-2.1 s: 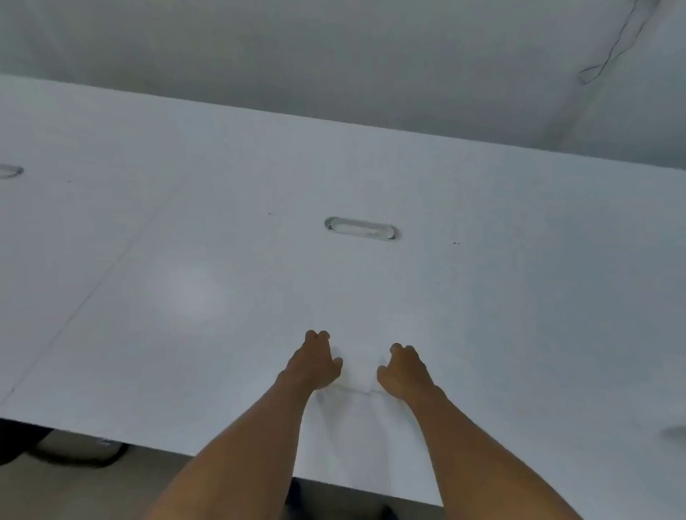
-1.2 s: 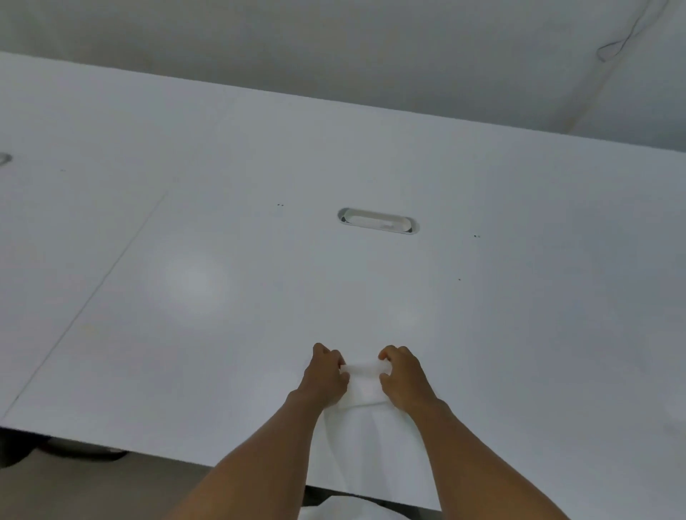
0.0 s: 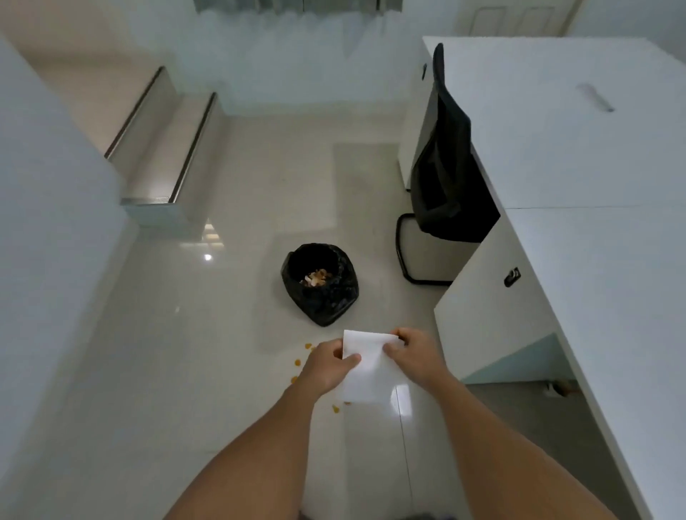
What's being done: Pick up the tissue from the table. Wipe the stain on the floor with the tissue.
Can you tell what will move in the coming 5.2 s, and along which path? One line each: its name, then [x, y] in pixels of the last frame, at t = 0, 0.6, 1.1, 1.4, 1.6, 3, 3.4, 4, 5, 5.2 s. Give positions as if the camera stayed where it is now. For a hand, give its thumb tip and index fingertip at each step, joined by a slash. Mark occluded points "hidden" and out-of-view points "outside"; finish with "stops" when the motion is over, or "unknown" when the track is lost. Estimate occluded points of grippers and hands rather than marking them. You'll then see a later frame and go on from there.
white paper tissue: [371, 365] [321, 362] [338, 376] [348, 376] [354, 380] [357, 385] [358, 381] [349, 389] [335, 407] [336, 406]
left hand: [358, 353]/[356, 349] [325, 364]/[314, 351] [338, 383]/[331, 352] [347, 386]/[345, 367] [349, 385]/[349, 376] [315, 423]/[292, 400] stops
right hand: [390, 346]/[389, 351] [331, 354]/[327, 350] [345, 365]/[344, 357] [353, 369]/[351, 363] [357, 374]/[356, 369] [345, 398]/[355, 380] [349, 393]/[356, 373] [336, 405]/[347, 380] [332, 432]/[329, 407] [328, 425]/[325, 402]

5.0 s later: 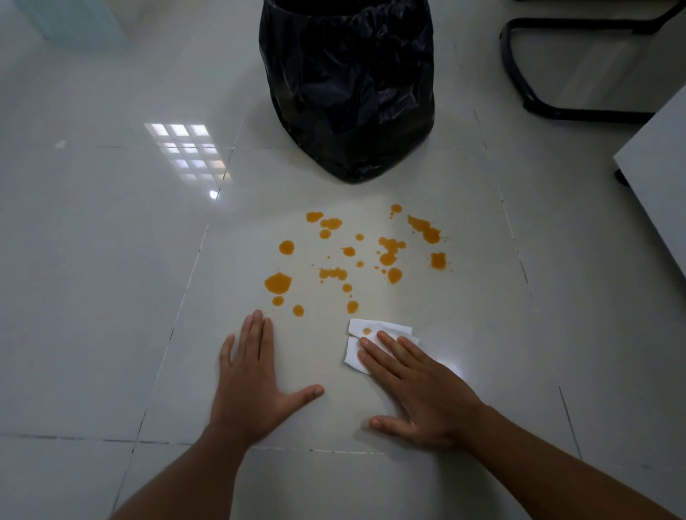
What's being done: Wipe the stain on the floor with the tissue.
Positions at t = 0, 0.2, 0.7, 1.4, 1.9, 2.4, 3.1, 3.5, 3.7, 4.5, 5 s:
white paper tissue: [378, 346] [379, 344] [377, 345] [375, 344] [374, 344] [378, 340] [351, 343] [319, 325] [302, 317] [274, 273] [285, 223]
left hand: [320, 385]/[267, 323] [318, 385]/[267, 322] [319, 385]/[266, 322] [319, 385]/[268, 322] [319, 386]/[266, 323] [319, 384]/[266, 322] [309, 397]/[259, 317] [278, 362]/[230, 292] [275, 359]/[230, 293] [275, 353]/[228, 293] [277, 354]/[231, 296]
right hand: [367, 418]/[360, 346] [355, 395]/[350, 332] [381, 412]/[373, 348] [366, 378]/[374, 326] [366, 382]/[378, 338] [358, 381]/[365, 324] [328, 406]/[332, 334] [297, 383]/[299, 319] [283, 370]/[279, 316] [255, 311]/[253, 270] [253, 249]/[271, 213]

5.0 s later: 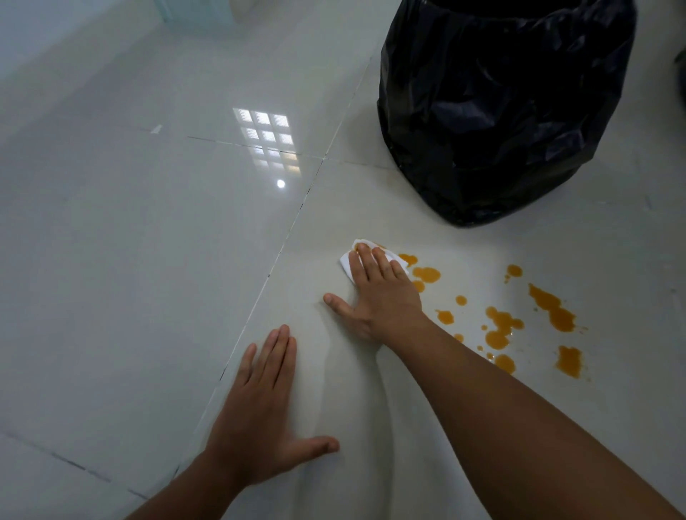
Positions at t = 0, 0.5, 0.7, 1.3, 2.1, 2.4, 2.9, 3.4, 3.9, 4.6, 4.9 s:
white paper tissue: [372, 265] [384, 255] [406, 253] [532, 272] [590, 360] [581, 377] [577, 383] [576, 385] [496, 371] [486, 384] [478, 392]
left hand: [339, 442]/[295, 344] [340, 442]/[295, 344] [339, 443]/[295, 344] [336, 441]/[295, 346] [337, 440]/[294, 344] [343, 441]/[292, 340] [352, 443]/[300, 348] [360, 439]/[304, 350] [361, 438]/[304, 351] [371, 457]/[307, 343] [371, 459]/[308, 344]
right hand: [330, 292]/[356, 249] [341, 274]/[370, 238] [363, 272]/[396, 236] [478, 283]/[524, 254] [525, 367]/[578, 333] [524, 394]/[564, 352] [554, 410]/[599, 361] [542, 401]/[584, 354] [453, 398]/[488, 344] [449, 423]/[465, 363] [456, 436]/[457, 372]

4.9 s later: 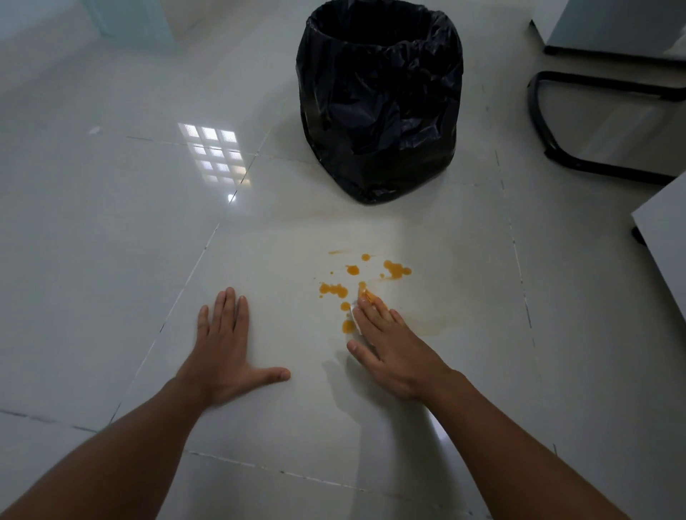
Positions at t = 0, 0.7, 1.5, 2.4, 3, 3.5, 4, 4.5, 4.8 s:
white paper tissue: [369, 311] [334, 295] [335, 251] [392, 278] [364, 275] [358, 282] [362, 305] [373, 324] [359, 323]
left hand: [288, 369]/[239, 295] [287, 366]/[239, 301] [285, 365]/[241, 299] [285, 362]/[242, 302] [285, 361]/[241, 302] [285, 361]/[241, 301] [286, 360]/[241, 301] [328, 367]/[297, 287] [326, 369]/[282, 296]
right hand: [351, 341]/[356, 301] [308, 345]/[319, 295] [307, 278]/[321, 246] [366, 288]/[381, 266] [355, 292]/[372, 262] [340, 310]/[349, 275] [344, 335]/[354, 295] [374, 352]/[366, 312] [359, 357]/[345, 322]

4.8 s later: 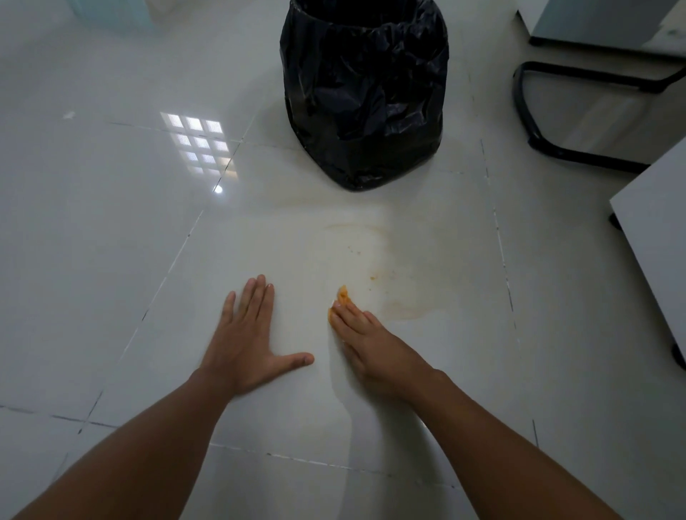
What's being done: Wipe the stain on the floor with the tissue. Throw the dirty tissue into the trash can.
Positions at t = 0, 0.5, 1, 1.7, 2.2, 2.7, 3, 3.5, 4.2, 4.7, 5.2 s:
white paper tissue: [344, 309] [410, 297] [413, 236] [324, 217] [366, 249] [364, 274] [360, 273] [361, 257] [342, 280] [371, 310] [424, 306]
left hand: [311, 354]/[267, 283] [312, 351]/[270, 288] [311, 353]/[269, 293] [312, 354]/[270, 294] [311, 350]/[271, 292] [311, 350]/[270, 291] [311, 352]/[271, 290] [311, 351]/[271, 290] [312, 362]/[270, 288] [311, 369]/[269, 284] [313, 367]/[270, 284]
right hand: [345, 341]/[331, 307] [383, 326]/[397, 291] [392, 247]/[418, 225] [309, 234]/[323, 209] [349, 273]/[364, 243] [380, 269]/[390, 250] [367, 277]/[370, 275] [365, 267]/[369, 263] [324, 320]/[332, 282] [357, 347]/[363, 304] [389, 329]/[413, 292]

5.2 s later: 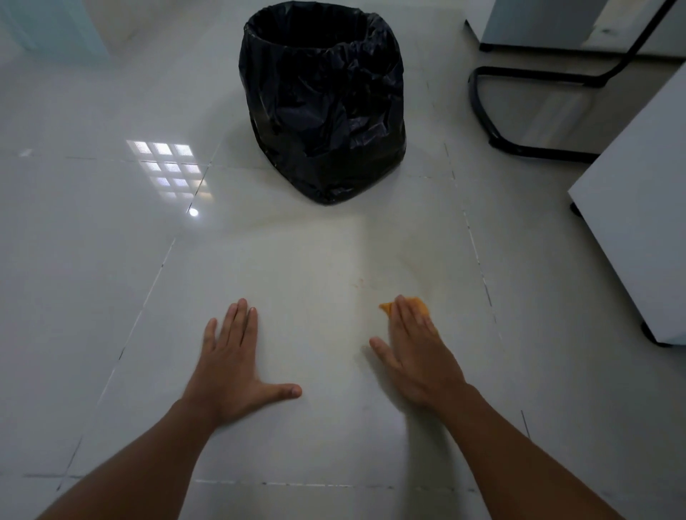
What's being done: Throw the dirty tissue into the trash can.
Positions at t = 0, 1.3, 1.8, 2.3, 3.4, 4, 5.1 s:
white paper tissue: [405, 311] [274, 254] [267, 219] [362, 213] [386, 315] [315, 323] [328, 311]
left hand: [300, 387]/[250, 307] [244, 303]/[221, 268] [245, 308]/[223, 270] [244, 308]/[224, 270] [251, 327]/[226, 289] [276, 376]/[232, 300] [274, 368]/[238, 309]
right hand: [373, 338]/[394, 299] [261, 273]/[260, 251] [255, 230]/[257, 211] [350, 223]/[354, 205] [373, 349]/[379, 308] [304, 364]/[304, 315] [314, 346]/[314, 308]

